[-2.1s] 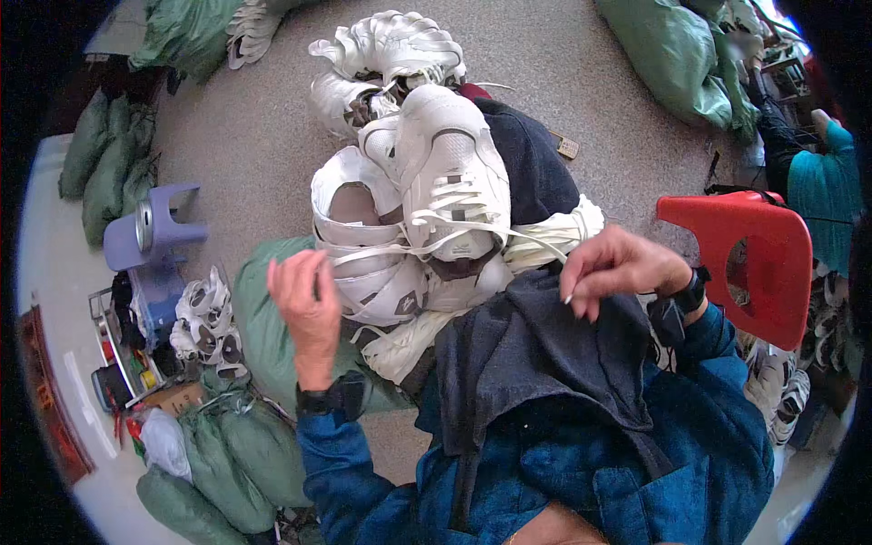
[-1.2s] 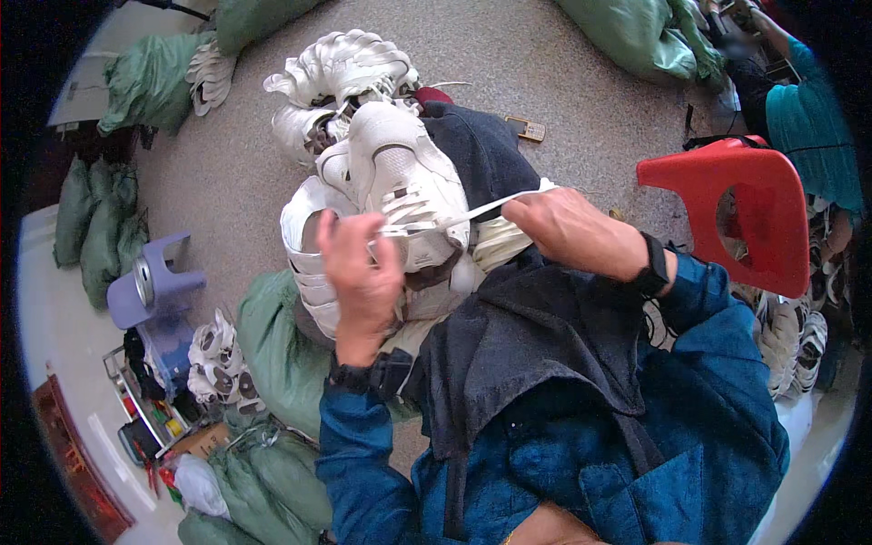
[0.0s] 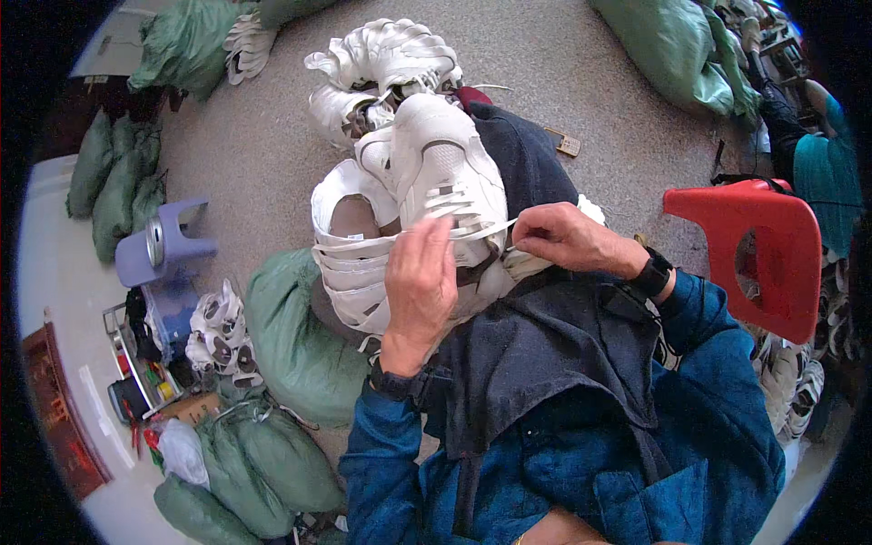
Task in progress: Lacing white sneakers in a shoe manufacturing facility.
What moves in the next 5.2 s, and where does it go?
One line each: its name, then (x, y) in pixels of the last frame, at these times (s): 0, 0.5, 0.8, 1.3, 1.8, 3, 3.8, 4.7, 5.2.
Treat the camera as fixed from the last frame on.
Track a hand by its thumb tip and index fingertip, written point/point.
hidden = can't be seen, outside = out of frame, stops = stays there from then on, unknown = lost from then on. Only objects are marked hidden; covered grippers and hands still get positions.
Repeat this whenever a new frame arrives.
white sneaker upper: (450, 183) (445, 182) (443, 184) (435, 194) stops
white flat shoelace: (463, 226) (458, 230) (460, 229) (462, 232) (468, 223) (461, 227) (461, 227) (444, 232) (421, 235)
left hand: (452, 249)/(452, 225) (457, 266)/(457, 239) (457, 271)/(454, 250) (441, 280)/(428, 264) (436, 248)/(428, 237) (444, 247)/(419, 220) (428, 231)/(425, 222) (392, 196)/(381, 186) (326, 208)/(329, 206)
right hand: (521, 246)/(520, 240) (524, 242)/(525, 241) (525, 252)/(525, 248) (538, 266)/(538, 261) (528, 217)/(522, 207) (501, 223)/(509, 214) (503, 240)/(492, 204) (493, 247)/(487, 215) (497, 247)/(494, 218)

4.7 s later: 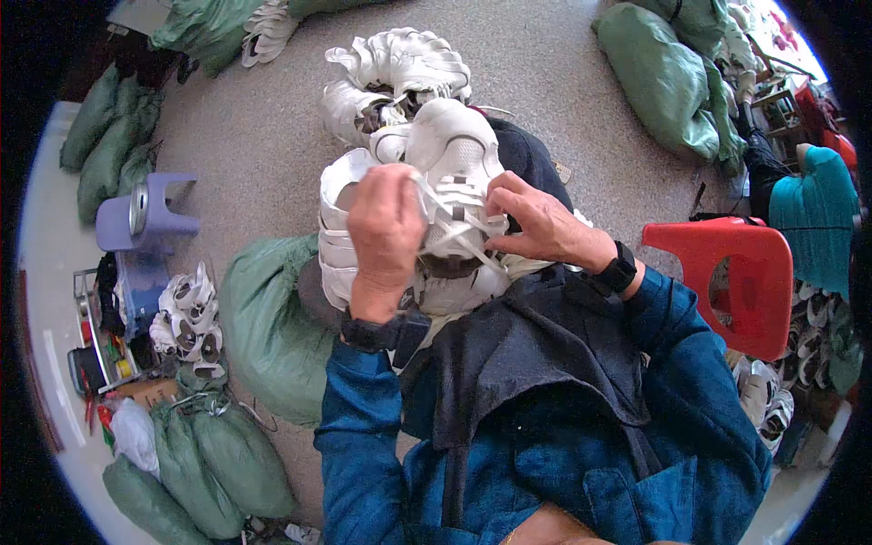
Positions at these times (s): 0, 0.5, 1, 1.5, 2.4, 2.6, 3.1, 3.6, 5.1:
white flat shoelace: (458, 219) (439, 216) (438, 212) (408, 213) (430, 222) (468, 212) (487, 213) (473, 221) (454, 204)
left hand: (414, 178)/(405, 167) (352, 175)/(355, 174) (355, 168)/(366, 140) (293, 219)/(293, 209) (431, 290)/(431, 280) (443, 289)/(445, 280) (459, 290)/(457, 278) (450, 250)/(433, 220) (451, 232)/(436, 220)
right hand: (496, 244)/(494, 212) (498, 245)/(500, 217) (497, 232)/(496, 216) (462, 219)/(467, 209) (473, 231)/(464, 227) (519, 177)/(524, 177) (753, 127)/(742, 113) (539, 170)/(525, 164) (473, 220)/(476, 209)

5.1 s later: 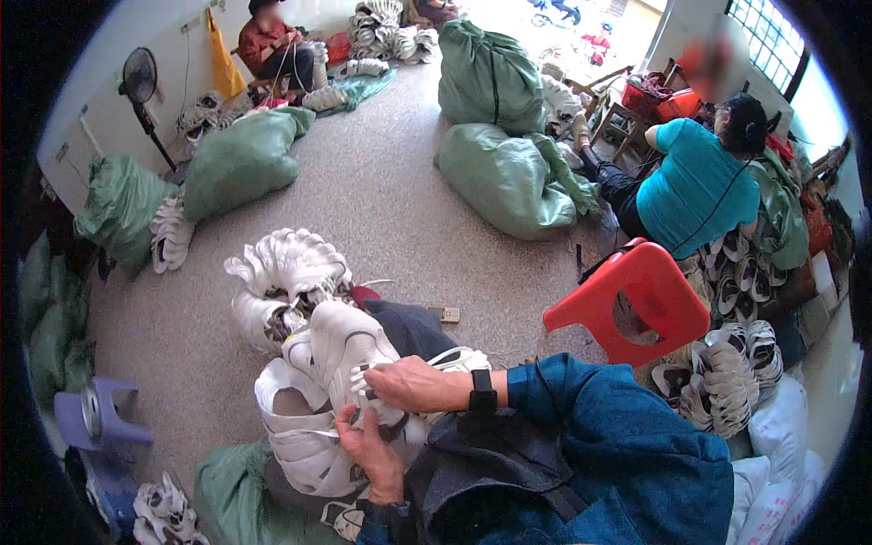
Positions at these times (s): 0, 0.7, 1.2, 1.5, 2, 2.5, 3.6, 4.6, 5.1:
white sneaker upper: (354, 357) (359, 357) (350, 367) (352, 375) (345, 381) (345, 381) (366, 358) (356, 369) (360, 370)
white flat shoelace: (362, 386) (353, 395) (345, 403) (337, 409) (344, 403) (366, 384) (367, 392) (372, 401) (377, 394)
left hand: (369, 408)/(354, 403) (370, 442)/(358, 429) (337, 427)/(335, 419) (309, 425)/(304, 411) (311, 434)/(317, 419) (342, 404)/(342, 402) (364, 408)/(356, 398) (344, 420)/(340, 415) (345, 402)/(337, 387)
right hand: (382, 393)/(381, 383) (326, 407)/(328, 399) (352, 400)/(342, 389) (369, 385)/(359, 387) (343, 362)/(336, 366) (413, 299)/(397, 290) (392, 399)/(386, 393) (510, 383)/(513, 377) (456, 392)/(461, 385)

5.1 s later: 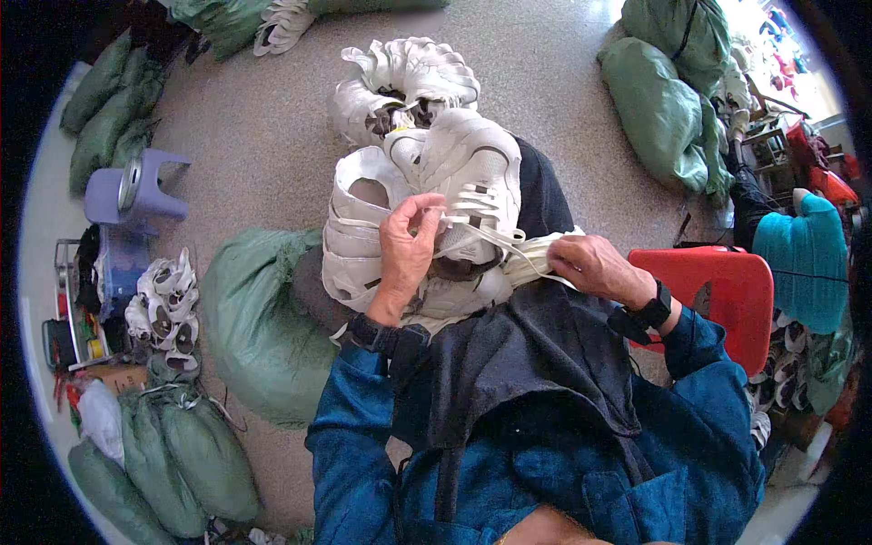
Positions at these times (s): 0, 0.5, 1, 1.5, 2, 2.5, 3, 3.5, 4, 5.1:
left hand: (440, 215)/(438, 196) (434, 219)/(444, 206) (438, 209)/(449, 198) (446, 225)/(447, 226) (426, 207)/(430, 193) (480, 234)/(480, 228) (475, 248)/(476, 234) (469, 239)/(469, 233) (303, 226)/(306, 220) (438, 227)/(431, 227)
right hand: (554, 265)/(561, 261) (525, 274)/(525, 267) (510, 268)/(508, 261) (515, 259)/(513, 251) (511, 267)/(514, 258) (502, 261)/(506, 256) (509, 279)/(509, 282) (527, 281)/(522, 280) (574, 281)/(567, 288) (570, 222)/(563, 221)

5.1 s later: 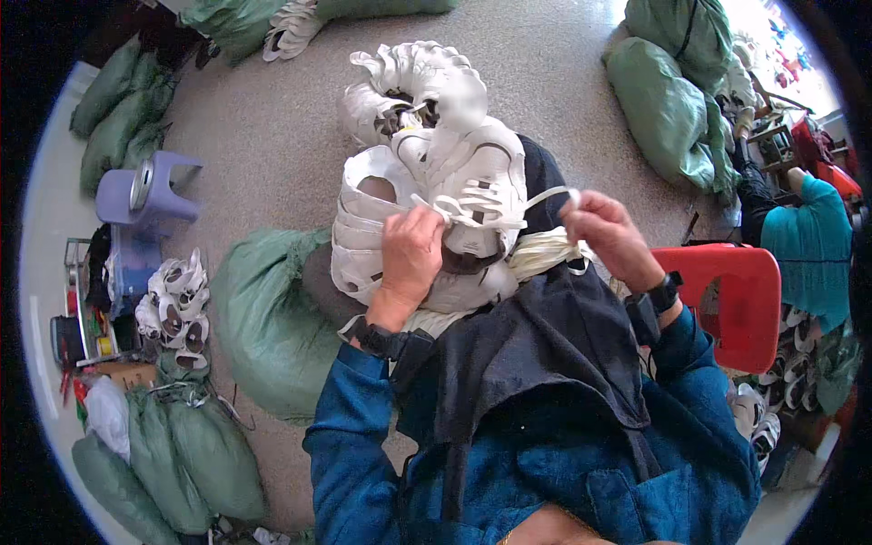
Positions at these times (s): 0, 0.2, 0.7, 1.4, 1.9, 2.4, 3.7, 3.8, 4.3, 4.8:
white flat shoelace: (481, 214) (475, 212) (477, 202) (467, 200) (468, 199) (465, 201) (472, 194) (472, 193) (469, 187) (475, 211)
left hand: (442, 222)/(435, 223) (462, 237)/(452, 239) (505, 235)/(495, 239) (495, 229)/(488, 234) (489, 222)/(489, 223) (490, 221)/(490, 224) (455, 223)/(446, 211) (459, 222)/(450, 207) (449, 212)/(447, 206) (452, 216)/(440, 214)
right hand: (570, 214)/(563, 214) (534, 238)/(531, 236) (515, 223)/(524, 220) (501, 224)/(508, 218) (499, 233)/(508, 218) (494, 234)/(505, 219) (483, 227)/(485, 224) (482, 223)/(485, 220) (462, 215)/(475, 210) (545, 306)/(553, 301)

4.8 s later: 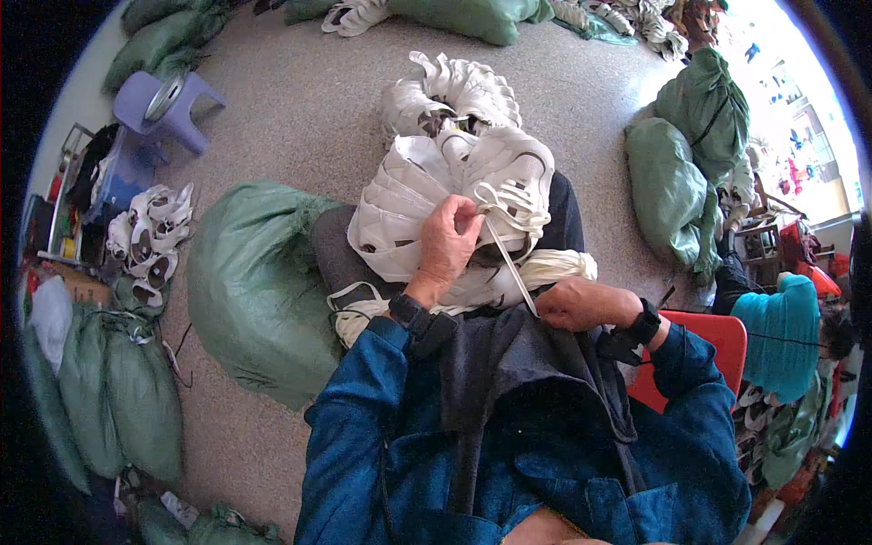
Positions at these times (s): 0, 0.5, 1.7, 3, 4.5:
left hand: (481, 215)/(471, 209) (487, 214)/(492, 202) (469, 219)/(467, 216) (475, 193)/(472, 190) (480, 205)/(482, 204)
right hand: (544, 317)/(550, 315) (518, 276)/(522, 273) (521, 266)/(522, 258) (523, 295)/(528, 292) (508, 270)/(510, 267)

